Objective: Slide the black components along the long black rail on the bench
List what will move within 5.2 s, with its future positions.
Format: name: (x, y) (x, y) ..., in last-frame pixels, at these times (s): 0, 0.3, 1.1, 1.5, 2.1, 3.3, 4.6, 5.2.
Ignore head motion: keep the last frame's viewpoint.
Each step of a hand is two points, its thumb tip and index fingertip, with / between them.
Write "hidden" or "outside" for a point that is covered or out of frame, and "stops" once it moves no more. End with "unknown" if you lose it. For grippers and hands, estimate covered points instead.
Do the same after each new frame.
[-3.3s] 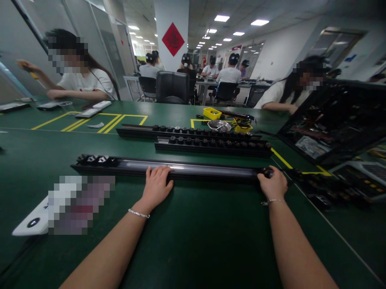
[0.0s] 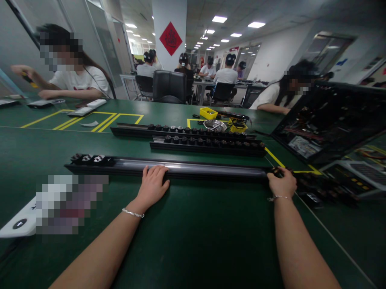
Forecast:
black socket module: (278, 172) (280, 172) (285, 173) (288, 173) (292, 174) hidden hidden hidden
black socket module with shiny face: (104, 160) (104, 160) (104, 160) (104, 160) (104, 160) (104, 160) (109, 161) (113, 161)
left hand: (167, 180)/(169, 171) (168, 180)/(169, 171) (168, 180)/(169, 171) (167, 180)/(169, 171) (167, 180)/(168, 171) (168, 179)/(169, 168) (115, 160)/(110, 157) (119, 159)/(108, 153)

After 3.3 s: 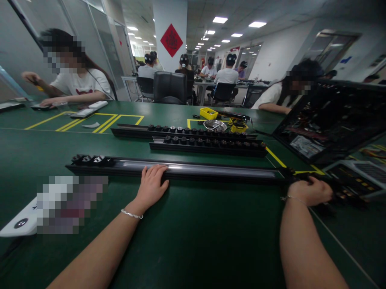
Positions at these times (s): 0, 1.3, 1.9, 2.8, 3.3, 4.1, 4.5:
black socket module with shiny face: (104, 161) (108, 161) (112, 162) (123, 162) (129, 161) (132, 160) (136, 159)
left hand: (167, 180)/(168, 168) (115, 161)/(110, 157) (118, 160)/(108, 153) (130, 160)/(114, 150) (137, 162)/(125, 150) (143, 165)/(139, 156) (147, 166)/(142, 155)

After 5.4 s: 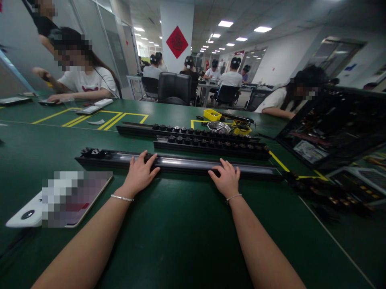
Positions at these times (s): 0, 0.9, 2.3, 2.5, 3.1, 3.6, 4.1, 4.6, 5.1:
black socket module with shiny face: (149, 158) (151, 159) (156, 160) (156, 160) (157, 159) (158, 159) (162, 159) (164, 158) (166, 158)
left hand: (157, 167)/(155, 154) (159, 168)/(156, 153) (159, 166)/(154, 156) (159, 166)/(153, 157) (160, 167)/(155, 158) (163, 170)/(153, 158) (164, 171)/(159, 160) stops

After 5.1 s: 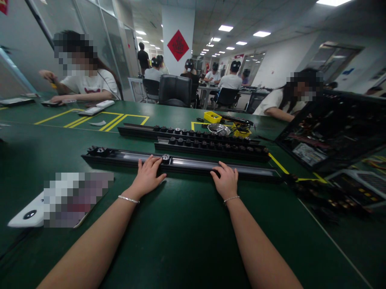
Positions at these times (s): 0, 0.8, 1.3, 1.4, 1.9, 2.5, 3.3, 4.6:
black socket module with shiny face: (166, 160) (168, 160) (170, 160) (171, 160) (173, 160) (176, 160) (177, 161) (182, 161)
left hand: (163, 174)/(162, 160) (166, 175)/(165, 163) (166, 175)/(167, 163) (167, 176)/(168, 163) (167, 177)/(169, 163) (169, 178)/(172, 163) (169, 177)/(172, 164) (174, 171)/(175, 165)
right hand: (212, 172)/(212, 170) (212, 172)/(212, 170) (215, 170)/(214, 171) (216, 170)/(214, 171) (216, 171)/(214, 171) (191, 176)/(185, 166) (187, 174)/(180, 164) (190, 173)/(184, 166)

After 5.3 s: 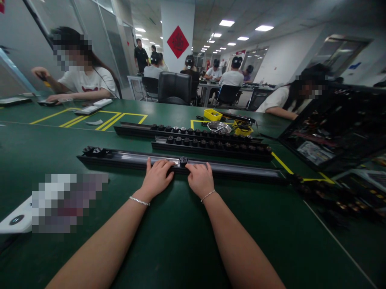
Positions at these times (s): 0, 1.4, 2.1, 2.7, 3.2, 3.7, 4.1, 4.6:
black socket module with shiny face: (183, 161) (187, 163) (193, 163) (195, 163) (198, 164) (199, 163) (202, 163) (209, 166)
right hand: (191, 173)/(185, 167) (198, 176)/(191, 167) (203, 175)/(195, 168) (205, 175)/(197, 168) (207, 175)/(200, 169) (209, 174)/(202, 169) (211, 174)/(204, 169) (206, 167)/(211, 164)

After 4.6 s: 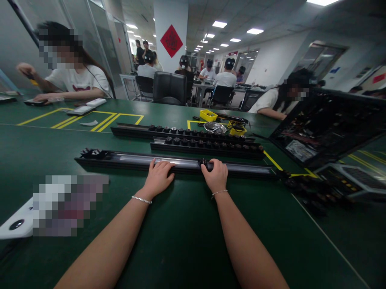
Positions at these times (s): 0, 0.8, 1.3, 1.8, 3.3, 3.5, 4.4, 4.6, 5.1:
black socket module with shiny face: (207, 165) (208, 163) (211, 163) (215, 162) (220, 163) (222, 163) (228, 164) (230, 164) (233, 164)
right hand: (205, 166)/(208, 163) (205, 165)/(212, 158) (210, 166)/(214, 157) (212, 166)/(219, 158) (218, 166)/(225, 157) (219, 167)/(226, 157) (226, 168)/(232, 158) (227, 167)/(233, 158) (230, 168)/(237, 159)

